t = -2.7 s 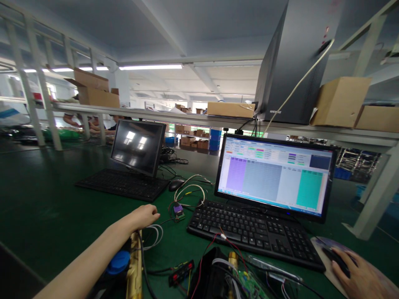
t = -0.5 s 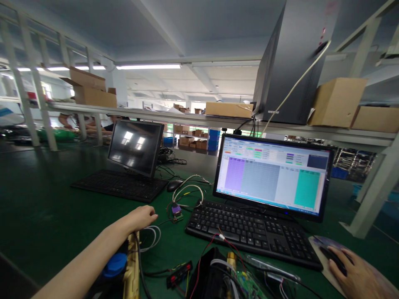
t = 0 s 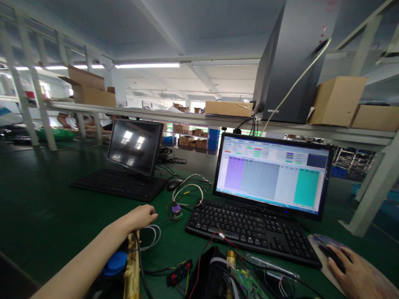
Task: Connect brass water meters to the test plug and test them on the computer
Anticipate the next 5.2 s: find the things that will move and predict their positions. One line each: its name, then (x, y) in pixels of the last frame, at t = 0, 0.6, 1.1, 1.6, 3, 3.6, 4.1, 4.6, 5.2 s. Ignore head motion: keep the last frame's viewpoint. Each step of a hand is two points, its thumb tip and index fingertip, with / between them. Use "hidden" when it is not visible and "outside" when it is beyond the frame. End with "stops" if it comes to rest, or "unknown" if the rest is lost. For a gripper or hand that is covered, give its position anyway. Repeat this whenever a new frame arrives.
right hand: (335, 264)/(330, 253) (336, 266)/(330, 253) (336, 266)/(330, 255) (334, 264)/(330, 252) (335, 266)/(330, 255) (335, 259)/(336, 247) (336, 259)/(333, 245) (335, 258)/(334, 245) (332, 258)/(330, 246)

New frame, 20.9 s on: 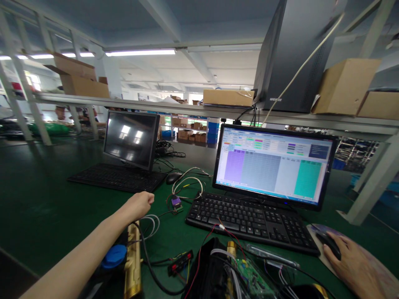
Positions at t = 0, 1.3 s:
left hand: (143, 206)/(146, 206) (158, 192)/(152, 204)

